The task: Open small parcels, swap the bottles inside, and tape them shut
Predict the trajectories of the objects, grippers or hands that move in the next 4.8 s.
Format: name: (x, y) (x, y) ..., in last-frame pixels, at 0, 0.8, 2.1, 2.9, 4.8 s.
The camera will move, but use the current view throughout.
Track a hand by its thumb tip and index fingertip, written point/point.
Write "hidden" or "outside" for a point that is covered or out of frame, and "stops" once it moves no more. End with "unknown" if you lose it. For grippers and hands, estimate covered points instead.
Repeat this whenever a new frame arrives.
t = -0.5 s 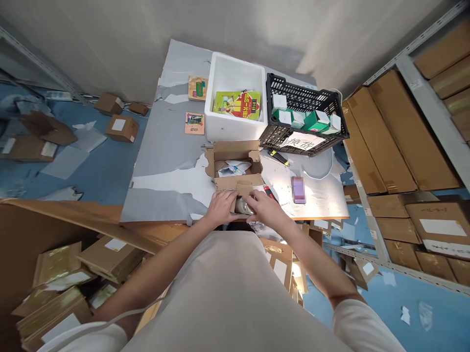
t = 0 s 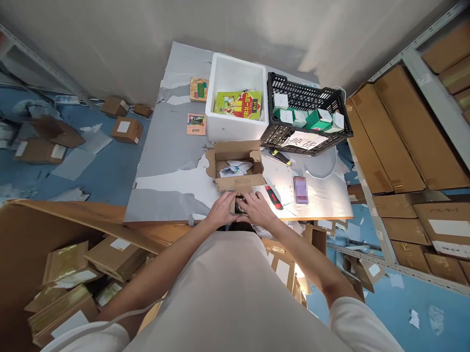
small white and green carton: (240, 204) (244, 203) (244, 204) (242, 204) (295, 105)
left hand: (242, 216)/(240, 194) (243, 216)/(242, 203) (243, 216)/(241, 205) (233, 187)/(235, 180) unknown
right hand: (235, 220)/(237, 201) (250, 208)/(248, 205) (246, 222)/(244, 209) (243, 216)/(241, 206) (261, 179)/(262, 169)

